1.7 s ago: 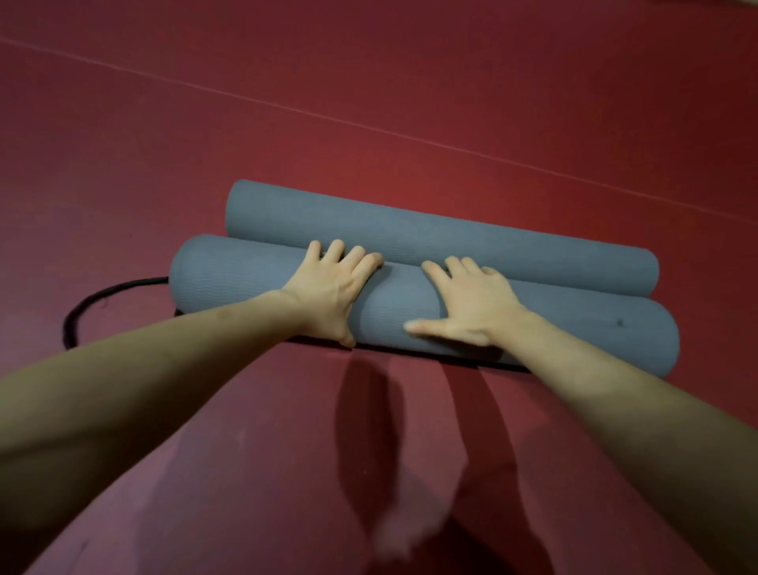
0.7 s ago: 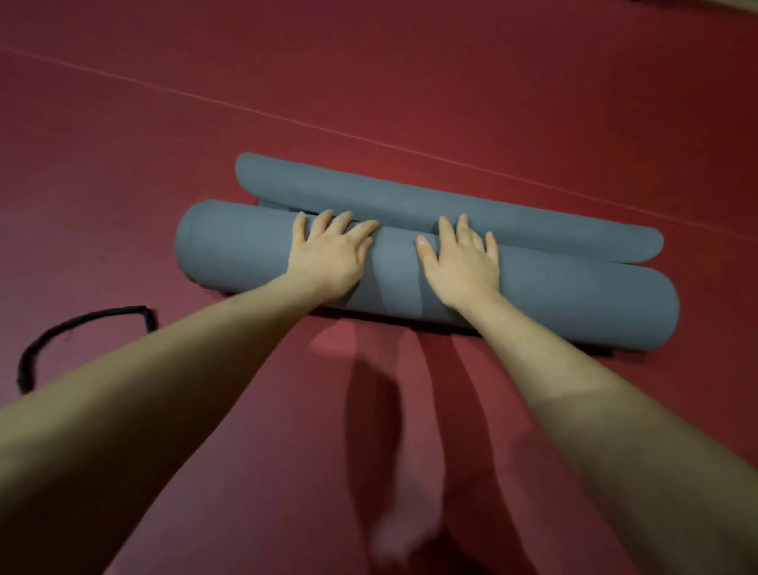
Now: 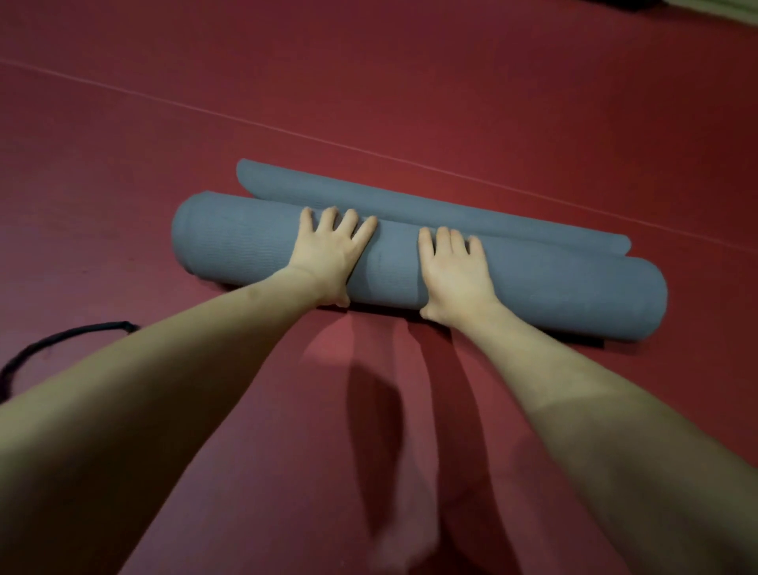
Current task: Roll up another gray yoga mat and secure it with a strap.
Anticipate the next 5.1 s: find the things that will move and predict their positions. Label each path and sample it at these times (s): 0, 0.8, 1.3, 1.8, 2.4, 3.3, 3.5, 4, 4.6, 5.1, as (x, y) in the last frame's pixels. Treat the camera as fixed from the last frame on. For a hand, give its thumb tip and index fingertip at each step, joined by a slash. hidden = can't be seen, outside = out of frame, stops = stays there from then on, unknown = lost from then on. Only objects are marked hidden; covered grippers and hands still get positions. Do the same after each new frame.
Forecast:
gray yoga mat: (415, 261) (406, 367) (414, 342) (417, 297) (422, 267) (404, 355) (406, 351) (368, 359) (361, 356) (372, 326)
black elastic loop strap: (57, 338) (57, 338) (57, 338) (57, 338) (57, 338) (57, 338) (57, 338) (57, 338) (69, 377) (84, 340)
left hand: (347, 305)/(369, 215) (316, 414)/(351, 306) (341, 363)/(352, 277) (359, 243)/(347, 234) (352, 306)/(379, 203) (307, 395)/(313, 293) (291, 366)/(268, 284) (114, 388)/(97, 364) (129, 384)/(132, 365) (130, 279)/(158, 324)
right hand: (433, 313)/(435, 238) (389, 365)/(413, 317) (409, 274)/(428, 260) (399, 313)/(423, 270) (409, 314)/(426, 212) (382, 404)/(384, 282) (333, 381)/(332, 271) (232, 380)/(227, 268) (219, 382)/(229, 262) (230, 329)/(253, 221)

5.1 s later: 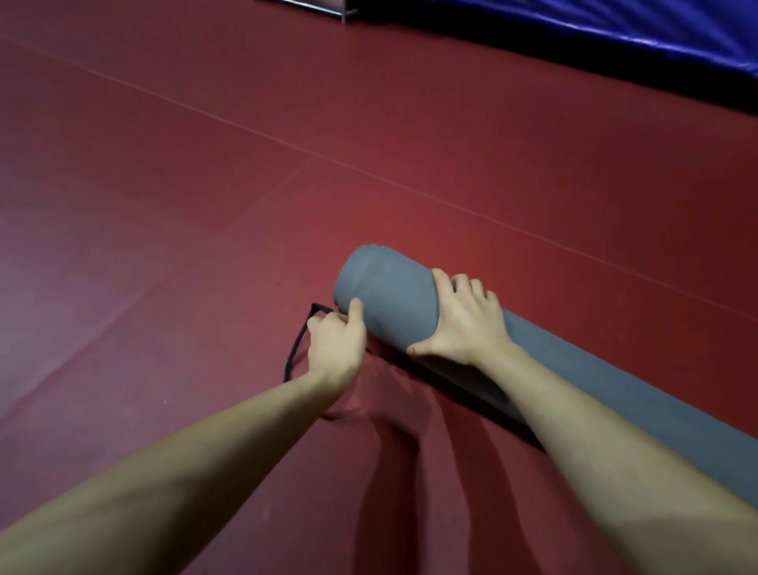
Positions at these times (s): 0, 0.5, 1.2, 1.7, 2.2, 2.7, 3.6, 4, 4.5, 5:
gray yoga mat: (527, 373) (650, 297) outside outside outside outside outside outside stops
black elastic loop strap: (300, 338) (463, 248) outside outside outside outside outside outside outside outside
left hand: (352, 301)/(358, 337) (603, 75)/(490, 136) outside outside unknown
right hand: (408, 352)/(434, 272) (574, 182)/(658, 69) outside unknown

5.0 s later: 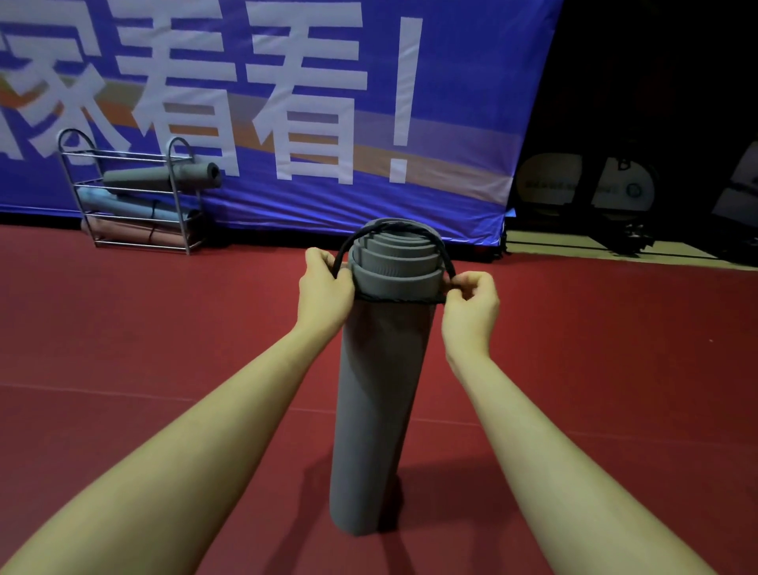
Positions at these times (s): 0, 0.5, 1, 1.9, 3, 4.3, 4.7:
black elastic loop strap: (396, 296) (395, 302) (386, 309) (381, 331) (384, 405) (387, 389) (385, 385)
left hand: (340, 265)/(333, 267) (329, 245)/(342, 254) (334, 239)/(339, 249) (324, 290)/(325, 292) (335, 345)/(336, 371) (379, 252)/(372, 226) (374, 247)/(385, 239)
right hand: (455, 295)/(455, 278) (459, 275)/(454, 269) (440, 263)/(433, 262) (432, 304)/(424, 298) (424, 347)/(425, 361) (423, 257)/(418, 258) (429, 249)/(416, 244)

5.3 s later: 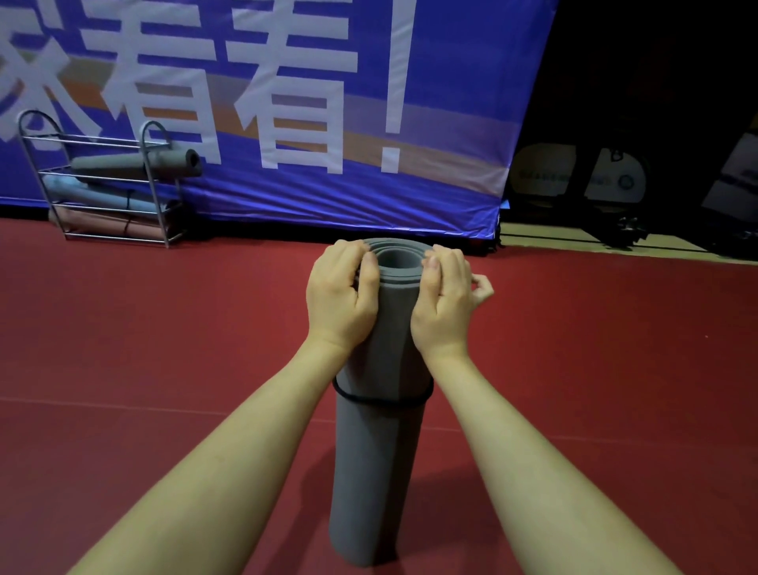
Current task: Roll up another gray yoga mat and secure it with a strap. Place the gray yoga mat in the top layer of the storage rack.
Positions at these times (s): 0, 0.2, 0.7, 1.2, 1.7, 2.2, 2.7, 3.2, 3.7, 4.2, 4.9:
gray yoga mat: (381, 401) (380, 397) (389, 421) (400, 442) (336, 465) (248, 534) (301, 569) outside outside outside (197, 321)
black elastic loop strap: (383, 403) (381, 400) (391, 413) (404, 423) (369, 436) (315, 520) (368, 515) outside outside outside (394, 285)
left hand: (363, 248)/(369, 262) (356, 250)/(366, 262) (372, 281)/(358, 247) (441, 370)/(369, 276) (422, 377)/(380, 276) (389, 493)/(375, 381) outside/(414, 499) outside/(400, 542) outside/(283, 528) outside/(287, 527) (100, 402)/(165, 255)
right hand: (439, 257)/(420, 262) (434, 257)/(418, 260) (399, 298)/(415, 280) (379, 313)/(422, 289) (388, 299)/(431, 304) (399, 421)/(416, 442) (449, 531)/(491, 510) outside/(471, 563) outside/(324, 538) outside/(327, 535) (213, 416)/(251, 256)

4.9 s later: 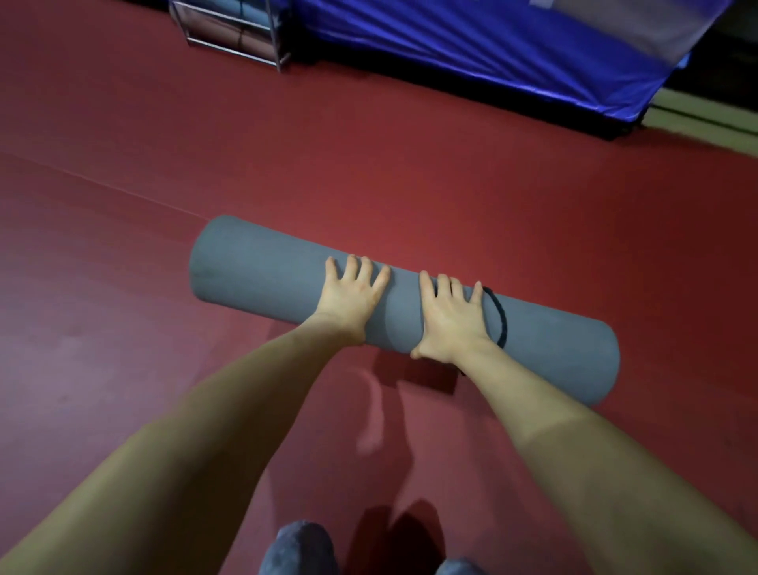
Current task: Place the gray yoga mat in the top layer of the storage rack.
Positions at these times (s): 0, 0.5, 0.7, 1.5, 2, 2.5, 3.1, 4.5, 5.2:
gray yoga mat: (403, 311) (292, 143) (238, 61) outside outside outside outside outside outside
black elastic loop strap: (502, 318) (479, 129) (433, 31) outside outside outside outside outside outside
left hand: (360, 332)/(381, 259) (202, 181)/outside (137, 92)/outside outside outside outside outside outside outside
right hand: (408, 354)/(425, 268) (290, 194)/(305, 17) (225, 95)/outside outside outside outside outside outside outside

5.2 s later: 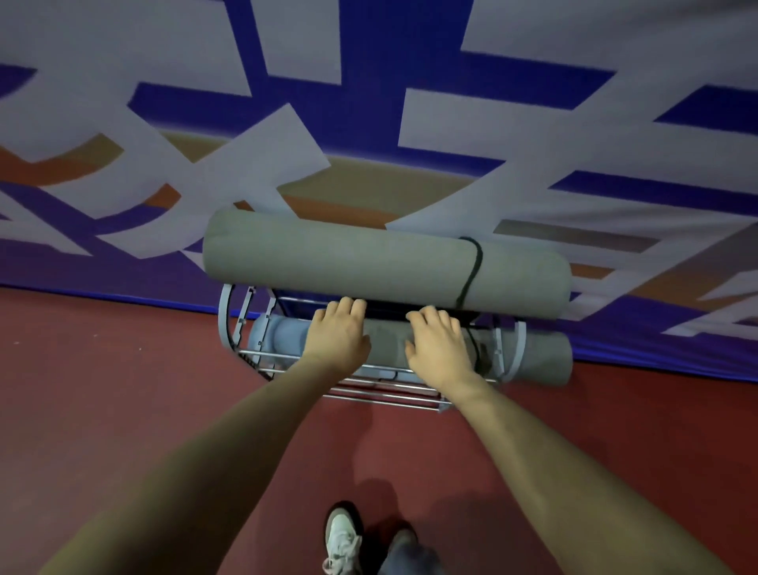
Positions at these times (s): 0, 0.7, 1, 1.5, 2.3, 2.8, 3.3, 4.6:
gray yoga mat: (456, 352) (456, 352) (456, 352) (447, 353) (392, 342) (383, 341) (374, 340) (374, 340)
left hand: (367, 331)/(361, 305) (373, 396)/(371, 377) (371, 370)/(367, 341) (365, 364)/(372, 334) (314, 352)/(321, 323) (300, 350)/(304, 323) (330, 389)/(325, 379) (339, 379)/(344, 358)
right hand: (407, 336)/(409, 314) (402, 402)/(402, 380) (397, 379)/(398, 345) (409, 362)/(403, 335) (361, 369)/(359, 331) (349, 364)/(343, 330) (369, 390)/(362, 375) (377, 382)/(379, 361)

